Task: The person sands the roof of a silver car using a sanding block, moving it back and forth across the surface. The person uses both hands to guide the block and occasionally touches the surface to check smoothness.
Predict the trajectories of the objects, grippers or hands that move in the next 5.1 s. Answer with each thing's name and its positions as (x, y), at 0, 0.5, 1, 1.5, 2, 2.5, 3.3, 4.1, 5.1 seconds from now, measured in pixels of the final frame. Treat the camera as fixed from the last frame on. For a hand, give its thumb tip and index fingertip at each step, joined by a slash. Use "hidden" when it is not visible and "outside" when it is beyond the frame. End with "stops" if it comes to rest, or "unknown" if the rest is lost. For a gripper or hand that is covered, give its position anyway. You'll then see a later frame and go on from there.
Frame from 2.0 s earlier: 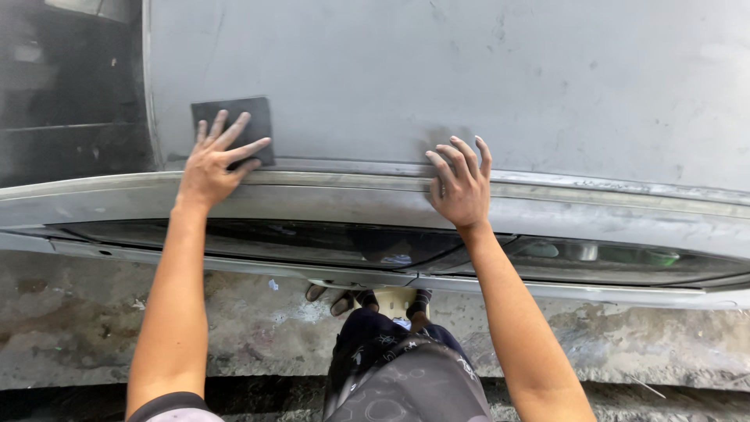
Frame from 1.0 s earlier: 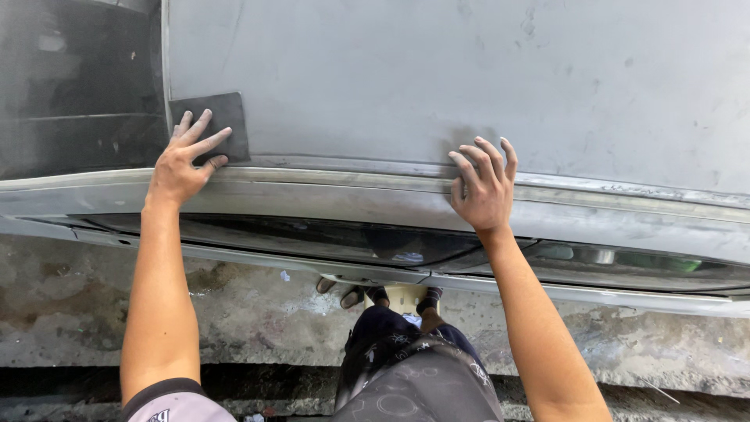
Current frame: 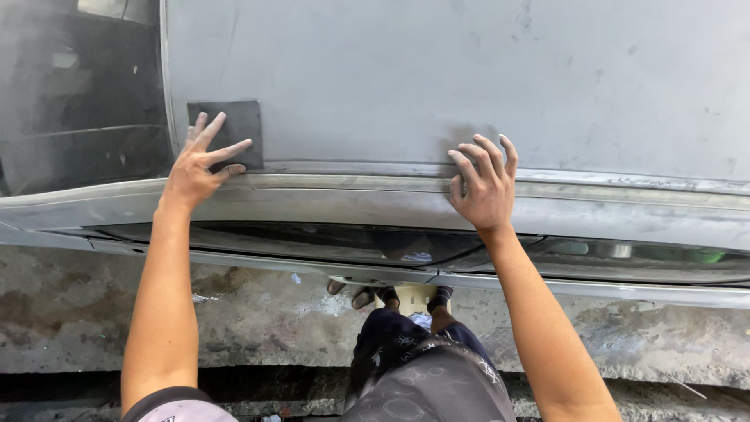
dark gray square sanding pad: (225, 136) (266, 133) (319, 132) (352, 135) (378, 136) (409, 134) (421, 136) (454, 134) (525, 138)
left hand: (244, 173)/(247, 143) (292, 166)/(296, 143) (333, 170)/(340, 141) (371, 172)/(380, 146) (395, 173)/(405, 143) (418, 169)/(434, 145) (444, 170)/(455, 143) (467, 173)/(482, 143) (537, 174)/(562, 144)
right hand: (463, 174)/(453, 153) (462, 175)/(452, 154) (451, 173)/(447, 152) (485, 186)/(484, 158) (462, 183)/(463, 157) (591, 191)/(601, 165) (591, 193)/(603, 167) (593, 194)/(604, 166) (577, 192)/(594, 169)

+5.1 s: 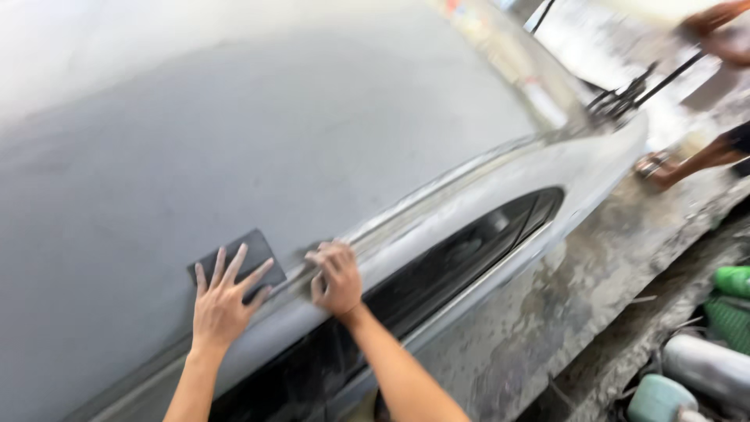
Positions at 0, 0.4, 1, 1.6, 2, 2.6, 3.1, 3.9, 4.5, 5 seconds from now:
dark gray square sanding pad: (238, 273) (254, 266) (268, 257) (294, 238) (313, 226) (310, 235) (338, 219) (342, 213) (359, 203) (375, 192)
left hand: (274, 288)/(272, 256) (283, 290)/(281, 259) (308, 270)/(309, 242) (310, 265)/(319, 239) (324, 258)/(333, 236) (331, 252)/(344, 236) (352, 244)/(367, 227) (361, 238)/(377, 222) (378, 228)/(394, 213) (390, 218)/(405, 204)
right hand: (319, 276)/(308, 257) (368, 245)/(360, 225) (363, 254)/(356, 233) (369, 249)/(364, 230) (421, 224)/(443, 209) (415, 228)/(435, 210) (415, 230)/(433, 213) (416, 230)/(432, 212) stops

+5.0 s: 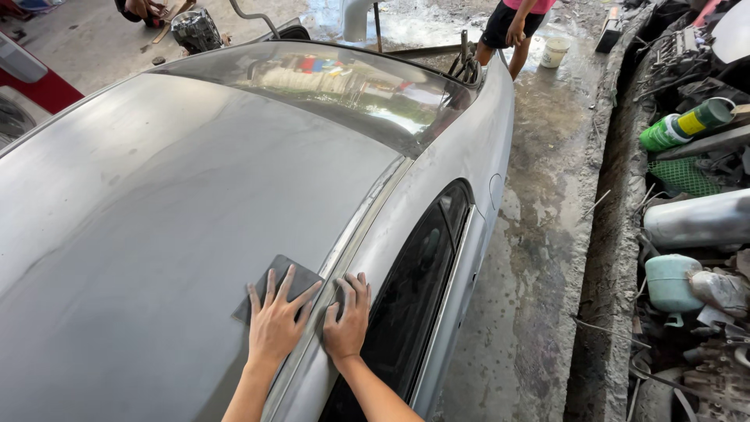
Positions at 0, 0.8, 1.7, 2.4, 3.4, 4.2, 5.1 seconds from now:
dark gray square sanding pad: (278, 297) (287, 284) (291, 278) (307, 254) (307, 254) (306, 253) (311, 244)
left hand: (309, 311)/(316, 287) (314, 300)/(324, 277) (320, 287)/(329, 264) (330, 264)/(339, 243) (324, 283)/(330, 260) (326, 272)/(330, 255) (340, 253)/(349, 236)
right hand: (337, 305)/(339, 280) (335, 310)/(336, 284) (335, 309)/(335, 284) (336, 307)/(336, 282) (362, 235)/(379, 215) (363, 238)/(383, 220) (360, 254)/(381, 233)

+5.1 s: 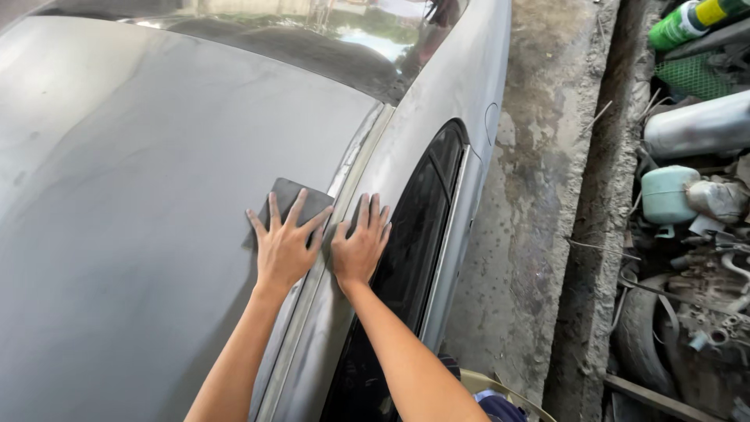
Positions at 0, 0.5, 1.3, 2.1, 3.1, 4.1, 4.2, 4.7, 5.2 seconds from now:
dark gray square sanding pad: (289, 219) (296, 198) (307, 175) (314, 165) (331, 135) (339, 123) (335, 131) (331, 135) (337, 125)
left hand: (324, 225)/(332, 203) (328, 212)/(335, 191) (333, 194)/(344, 174) (342, 175)/(352, 154) (356, 145)/(366, 126) (363, 139)/(372, 122) (361, 141)/(372, 121) (360, 140)/(368, 122) (363, 137)/(372, 117)
right hand: (347, 222)/(368, 194) (342, 229)/(362, 201) (340, 232)/(363, 203) stops

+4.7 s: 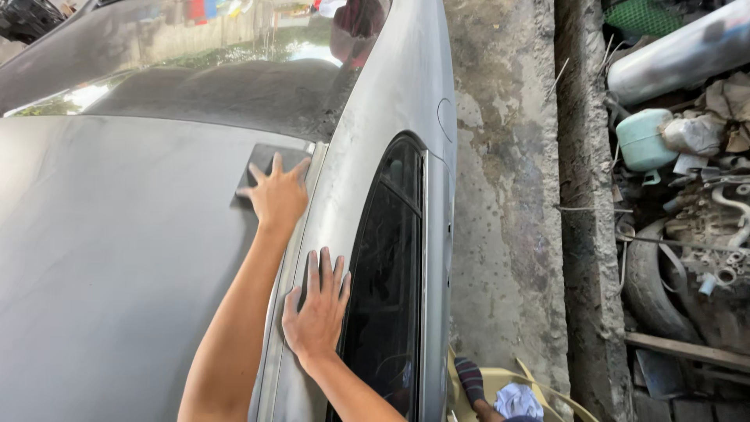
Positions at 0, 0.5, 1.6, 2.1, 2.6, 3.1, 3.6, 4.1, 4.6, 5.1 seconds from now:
dark gray square sanding pad: (271, 179) (274, 168) (274, 172) (274, 171) (274, 172) (275, 170) (280, 168) (270, 175) (247, 191) (264, 230)
left hand: (303, 177)/(308, 155) (305, 174)/(310, 150) (304, 173)/(309, 148) (303, 177)/(309, 151) (306, 174)/(310, 149) (306, 172)/(308, 146) (313, 162)/(302, 136) (306, 169)/(283, 141) (271, 199)/(278, 160) (275, 246)/(272, 220)
right hand: (297, 291)/(315, 254) (297, 289)/(316, 253) (295, 291)/(315, 254) (297, 288)/(315, 254) (296, 291)/(316, 254) (299, 288)/(318, 253) (302, 275)/(319, 242) (304, 268)/(321, 236) (302, 259)/(318, 228) (301, 258)/(317, 226)

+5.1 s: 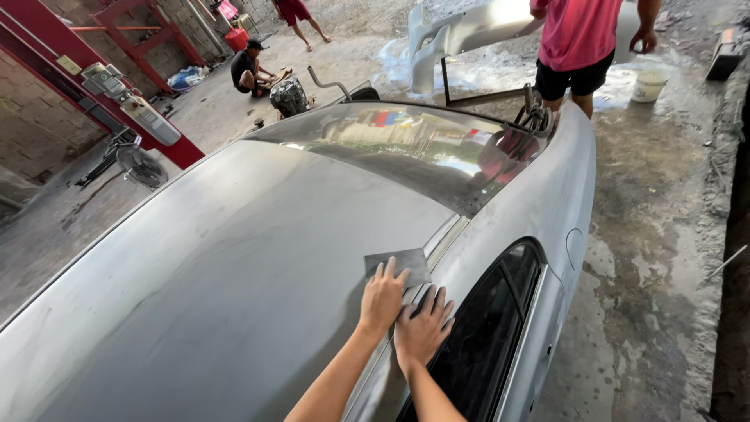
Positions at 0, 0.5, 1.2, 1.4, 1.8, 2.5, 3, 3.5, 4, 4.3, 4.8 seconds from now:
dark gray square sanding pad: (397, 271) (344, 336) (364, 335) (357, 330) (344, 338) (396, 269) (381, 263) (412, 232) (433, 218) (388, 242) (412, 223)
left hand: (399, 287)/(406, 267) (341, 364)/(346, 332) (369, 367)/(372, 334) (363, 369)/(370, 333) (353, 369)/(347, 336) (353, 365)/(358, 337) (350, 368)/(356, 352) (350, 382)/(351, 363) stops
right hand: (414, 305)/(435, 287) (416, 288)/(438, 272) (428, 273)/(448, 258) (427, 273)/(448, 256) (374, 355)/(340, 330) (405, 283)/(384, 263) (395, 259)/(373, 245) (403, 249)/(400, 228) (415, 231)/(416, 214) (389, 263)/(379, 242) (401, 238)/(397, 220)

